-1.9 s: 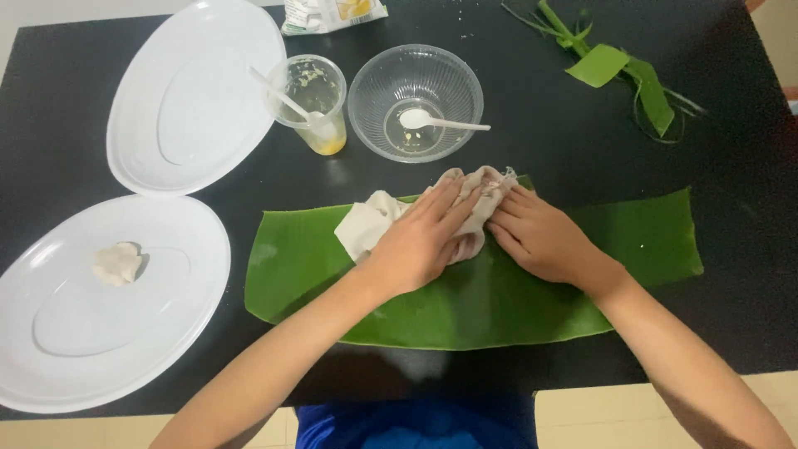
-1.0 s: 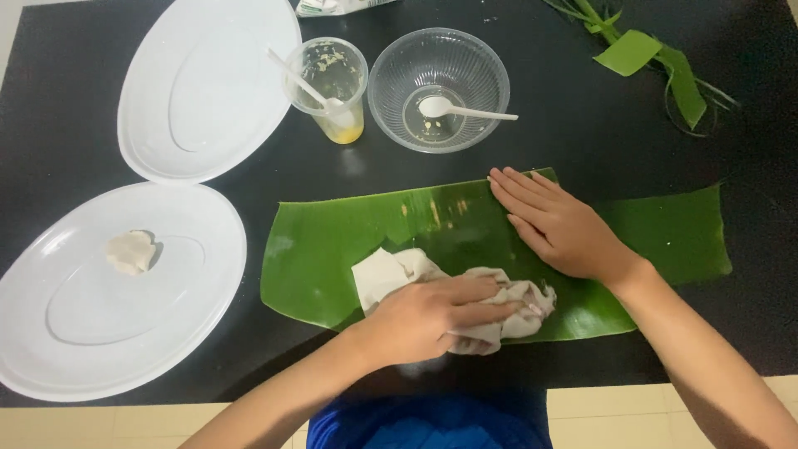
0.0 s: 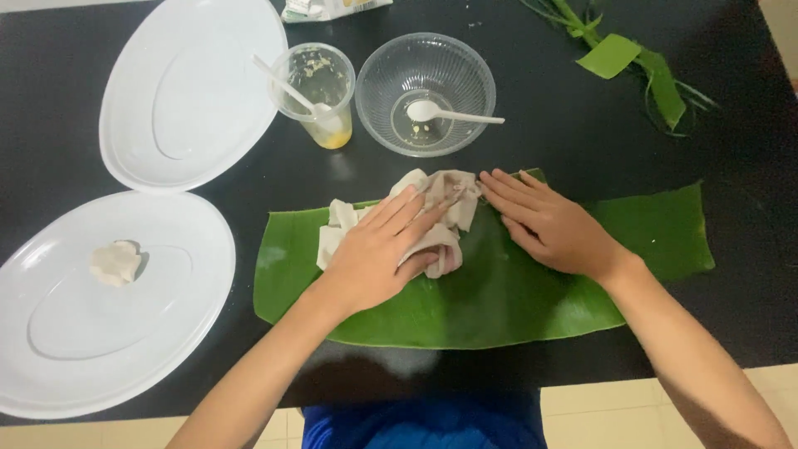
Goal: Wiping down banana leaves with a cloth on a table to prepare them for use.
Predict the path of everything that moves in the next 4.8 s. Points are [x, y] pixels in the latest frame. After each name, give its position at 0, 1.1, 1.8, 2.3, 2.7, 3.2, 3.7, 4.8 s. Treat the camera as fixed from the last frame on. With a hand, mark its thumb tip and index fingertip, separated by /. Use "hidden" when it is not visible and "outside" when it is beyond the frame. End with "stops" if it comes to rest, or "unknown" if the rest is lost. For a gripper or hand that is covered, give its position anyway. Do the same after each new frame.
off-white cloth with pink stripe: [405, 224] [422, 364] [371, 235] [384, 285] [398, 349] [365, 346] [376, 271] [329, 243]
left hand: [438, 256]/[448, 207] [446, 362]/[475, 367] [383, 266]/[401, 216] [399, 319]/[419, 296] [402, 362]/[417, 363] [335, 353]/[344, 325] [401, 315]/[406, 258] [321, 264]/[326, 214]
right hand: [501, 221]/[474, 191] [500, 225]/[475, 189] [449, 238]/[423, 217] [435, 243]/[404, 210] [437, 238]/[405, 207] [437, 237]/[404, 205] [433, 251]/[405, 208] [432, 248]/[403, 213]

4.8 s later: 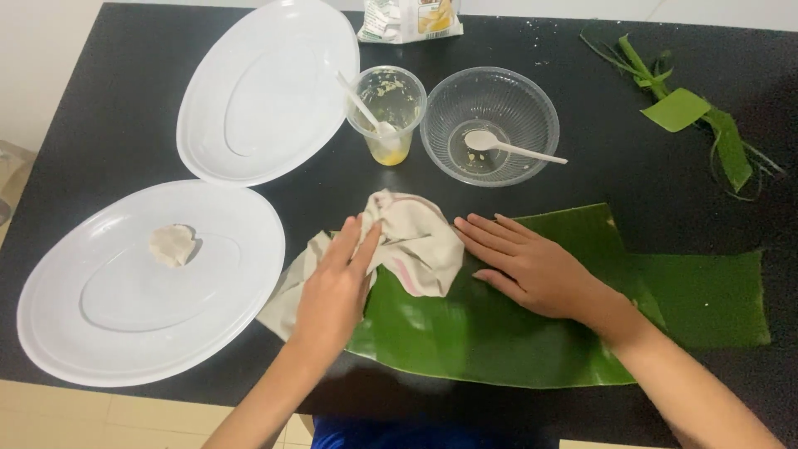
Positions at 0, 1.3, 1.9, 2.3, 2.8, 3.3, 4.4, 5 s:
off-white cloth with pink stripe: [374, 256] [167, 290] [419, 307] [485, 262] [581, 229] [478, 249] [397, 271] [398, 274]
large banana leaf: [474, 306] [491, 307] [484, 299] [487, 301] [485, 303] [531, 291] [547, 294] [547, 294]
bunch of banana leaf scraps: [691, 115] [691, 115] [691, 115] [691, 115] [691, 115] [691, 115] [710, 91] [705, 92]
left hand: [362, 275]/[376, 227] [266, 296]/[255, 277] [443, 337]/[457, 300] [501, 289]/[522, 252] [599, 232]/[628, 229] [434, 255]/[457, 231] [375, 282]/[372, 261] [375, 283]/[371, 261]
right hand: [475, 275]/[451, 237] [493, 405]/[479, 380] [447, 406]/[444, 362] [446, 411]/[433, 352] [446, 411]/[433, 348] [490, 395]/[483, 339] [693, 140]/[714, 106] [781, 146]/[783, 135]

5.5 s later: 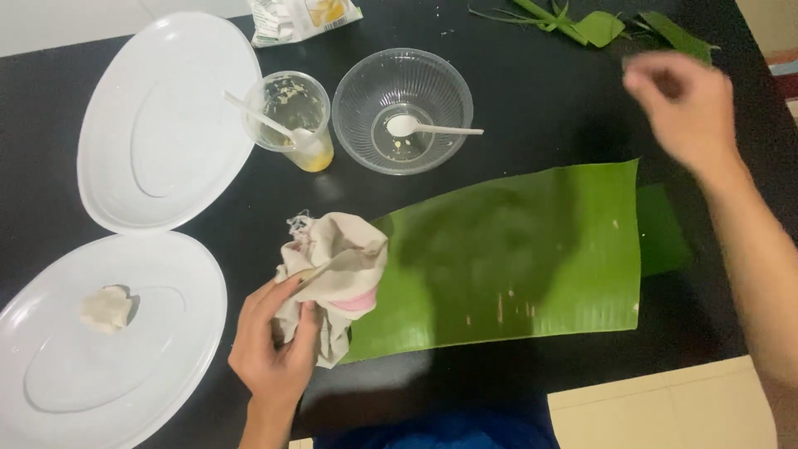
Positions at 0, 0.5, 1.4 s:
off-white cloth with pink stripe: [330, 277] [288, 277] [626, 49]
left hand: [304, 299]/[292, 282] [261, 300]/[241, 287] outside
right hand: [630, 80]/[628, 70] [579, 288]/[644, 265] [603, 279]/[624, 282]

